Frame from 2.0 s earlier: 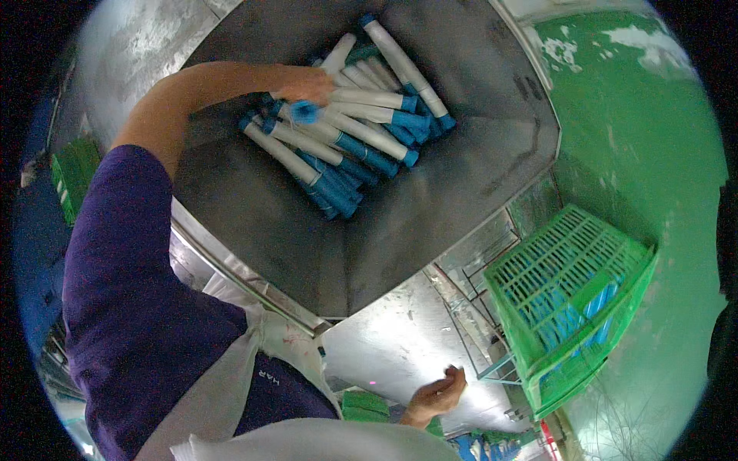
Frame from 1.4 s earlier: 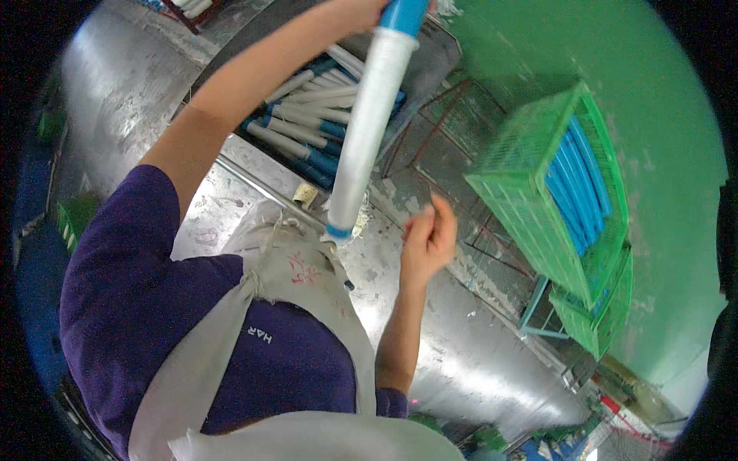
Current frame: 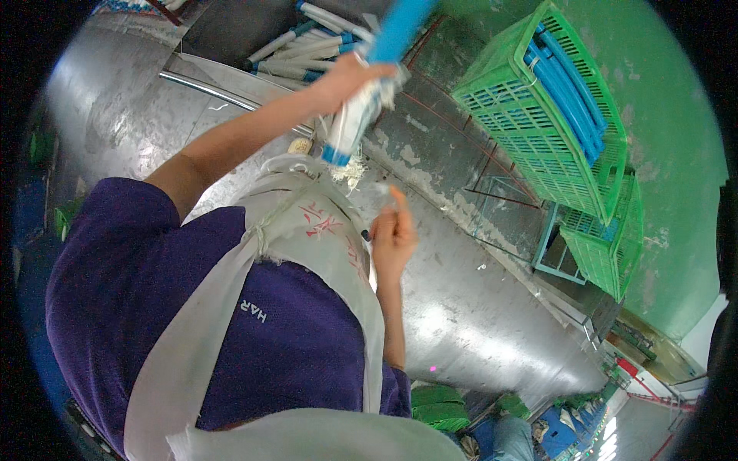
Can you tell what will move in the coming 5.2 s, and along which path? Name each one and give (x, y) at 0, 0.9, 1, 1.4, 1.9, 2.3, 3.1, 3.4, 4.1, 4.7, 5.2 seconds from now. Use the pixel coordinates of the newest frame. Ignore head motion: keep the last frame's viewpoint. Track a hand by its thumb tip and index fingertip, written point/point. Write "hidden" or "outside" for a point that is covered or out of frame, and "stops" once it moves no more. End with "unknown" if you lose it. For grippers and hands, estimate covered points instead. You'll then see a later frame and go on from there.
blue plastic yarn bobbin: (375, 67) (454, 241) (420, 223) (411, 178) (410, 141) (381, 128) (596, 91) (546, 48) hidden hidden hidden
blue plastic yarn bobbin: (317, 65) (317, 65) (317, 65) (317, 65) (317, 65) (317, 65) (317, 65) (312, 76) outside (444, 124) (404, 151)
left hand: (394, 78)/(390, 72) (434, 152)/(426, 133) (448, 126)/(432, 105) (427, 67)/(410, 54) (399, 30)/(380, 11) (382, 17)/(363, 4) (318, 59)/(317, 54) (358, 94)/(363, 79) outside (523, 34)/(517, 64) (430, 146)/(423, 137)
right hand: (387, 213)/(386, 194) (442, 254)/(464, 254) (391, 239)/(409, 238) (389, 188)/(376, 186) (377, 145)/(395, 139) (354, 101)/(346, 112) (604, 112)/(621, 104) (438, 159)/(456, 155) (428, 88)/(429, 77) (528, 64)/(527, 56) (383, 208)/(385, 195)

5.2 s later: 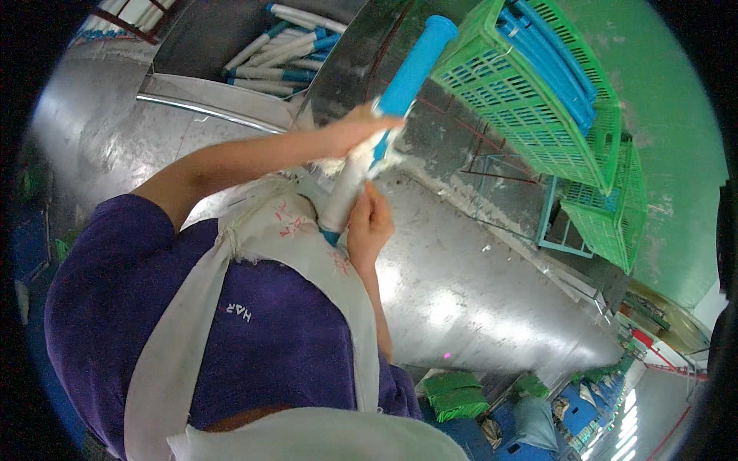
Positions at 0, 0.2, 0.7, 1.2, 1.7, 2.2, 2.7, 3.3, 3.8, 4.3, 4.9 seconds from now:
blue plastic yarn bobbin: (378, 133) (358, 126) (435, 122) (482, 256) (400, 196) (380, 156) (392, 135) (577, 100) stops
blue plastic yarn bobbin: (258, 95) (258, 95) (258, 95) (258, 95) (258, 95) (258, 95) (258, 95) (259, 114) (278, 7) (342, 75) (296, 69)
left hand: (405, 123)/(399, 116) (365, 153)/(359, 138) (394, 162)/(412, 109) (377, 186)/(390, 147) (395, 79)/(374, 54) (347, 15)/(335, 16) (321, 3)/(328, 5) (277, 133)/(285, 121) outside (388, 23)/(396, 48) (311, 62)/(313, 64)
right hand: (364, 194)/(365, 180) (347, 224)/(349, 211) (433, 181)/(435, 156) (481, 250)/(488, 244) (361, 204)/(382, 197) (325, 120)/(320, 129) (362, 103)/(378, 88) (467, 114)/(471, 106) (370, 75)/(375, 60) (392, 52)/(396, 43) (314, 213)/(308, 202)

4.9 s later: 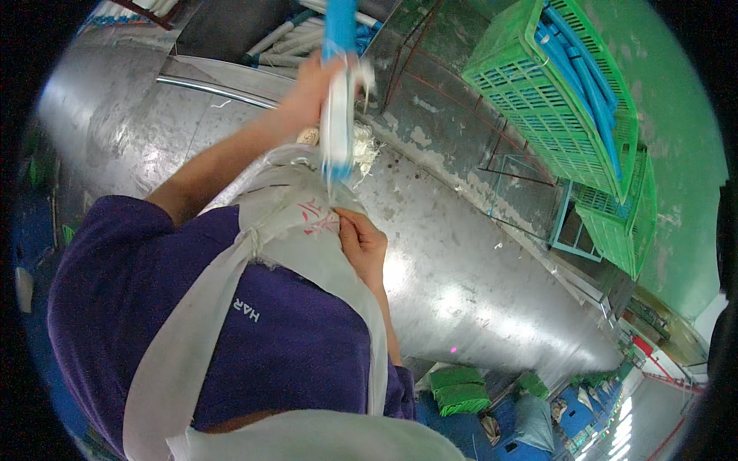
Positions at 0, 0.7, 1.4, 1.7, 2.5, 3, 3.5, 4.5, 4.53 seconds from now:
blue plastic yarn bobbin: (339, 69) (467, 241) (422, 217) (418, 200) (421, 168) (400, 140) (401, 110) (551, 34) (551, 34)
left hand: (352, 62)/(351, 63) (387, 210)/(423, 198) (478, 127)/(464, 105) (470, 114)/(449, 89) (445, 82)/(417, 36) (430, 66)/(410, 32) (433, 52)/(430, 42) (334, 42)/(335, 36) (329, 52)/(329, 44)
right hand: (349, 218)/(343, 206) (472, 255)/(481, 243) (396, 233)/(397, 230) (399, 241)/(401, 232) (406, 209)/(425, 207) (400, 192)/(387, 191) (400, 171)/(384, 174) (555, 83)/(560, 77) (550, 94)/(560, 93)

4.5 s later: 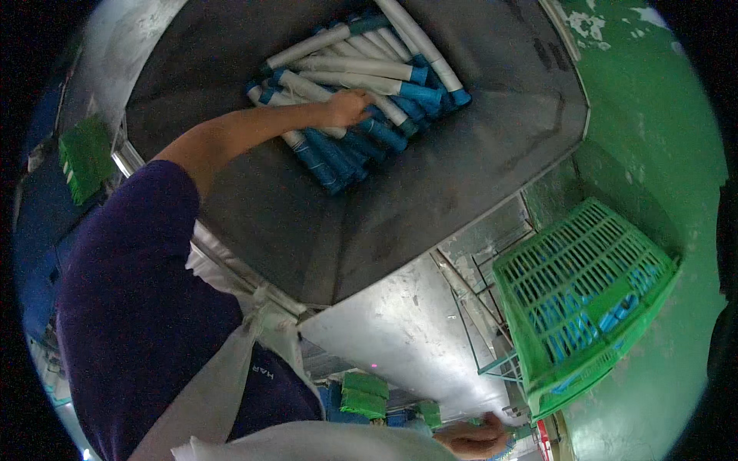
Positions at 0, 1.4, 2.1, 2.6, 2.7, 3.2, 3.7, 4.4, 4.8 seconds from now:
blue plastic yarn bobbin: (337, 104) (333, 318) (403, 420) (380, 425) (379, 409) (343, 396) (364, 384) (370, 379) (373, 382)
left hand: (372, 119)/(379, 104) (346, 351)/(352, 336) (357, 405)/(390, 403) (350, 352)/(379, 341) (374, 386)/(395, 356) (410, 433)/(430, 389) (399, 418)/(417, 373) (398, 426)/(432, 380) (401, 431)/(432, 396)
right hand: (493, 431)/(507, 426) (303, 380)/(309, 373) (359, 439)/(368, 451) (372, 421)/(383, 433) (367, 413)/(379, 426) (320, 413)/(329, 402) (329, 392)/(346, 389) (330, 392)/(346, 388) (329, 406)/(343, 394)

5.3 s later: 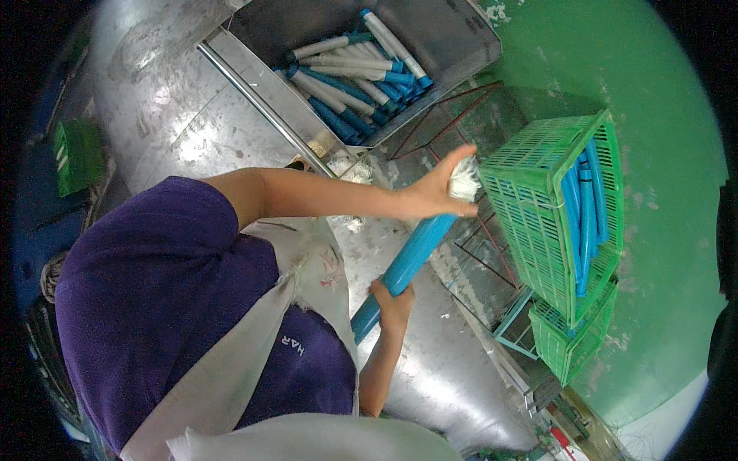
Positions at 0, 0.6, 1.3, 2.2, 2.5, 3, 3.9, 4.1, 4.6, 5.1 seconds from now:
blue plastic yarn bobbin: (409, 259) (577, 302) (590, 168) hidden hidden hidden hidden hidden hidden hidden
blue plastic yarn bobbin: (330, 98) (330, 98) (312, 116) (432, 203) (416, 251) (387, 144) (433, 338) (394, 270) (430, 145) (426, 107)
left hand: (470, 208)/(472, 147) (417, 191)/(442, 187) (342, 134)/(346, 126) (492, 151)/(478, 167) (490, 187)/(476, 197) (403, 148)/(395, 137) (416, 260)/(425, 228) (461, 214)/(455, 178) (462, 110)/(455, 81) (451, 86)/(444, 64)
right hand: (371, 288)/(381, 277) (550, 314)/(578, 317) (443, 262)/(457, 261) (461, 197)/(465, 187) (427, 236)/(433, 225) (326, 282)/(330, 272) (420, 336)/(439, 342) (374, 292)/(372, 288) (394, 198)/(398, 206) (407, 160)/(399, 167)

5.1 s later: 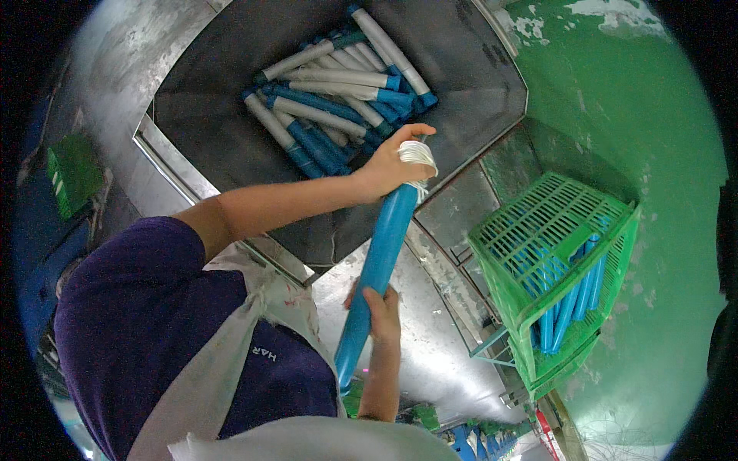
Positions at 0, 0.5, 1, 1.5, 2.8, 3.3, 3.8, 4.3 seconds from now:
blue plastic yarn bobbin: (379, 265) (418, 251) (609, 308) hidden hidden hidden hidden hidden
blue plastic yarn bobbin: (394, 54) (394, 54) (389, 53) (392, 52) (366, 382) (360, 299) (385, 417) (378, 393)
left hand: (434, 186)/(434, 138) (419, 126)/(418, 123) (415, 94)/(423, 85) (417, 83)/(438, 73) (438, 407)/(434, 384) (372, 340)/(375, 308) (349, 390)/(390, 387) (388, 337)/(402, 306)
right hand: (366, 287)/(362, 281) (411, 289)/(433, 285) (564, 355)/(591, 367) (409, 340)/(429, 338) (375, 401)/(382, 391) (300, 376)/(302, 369) (385, 408)/(389, 407) (372, 385)/(385, 395)

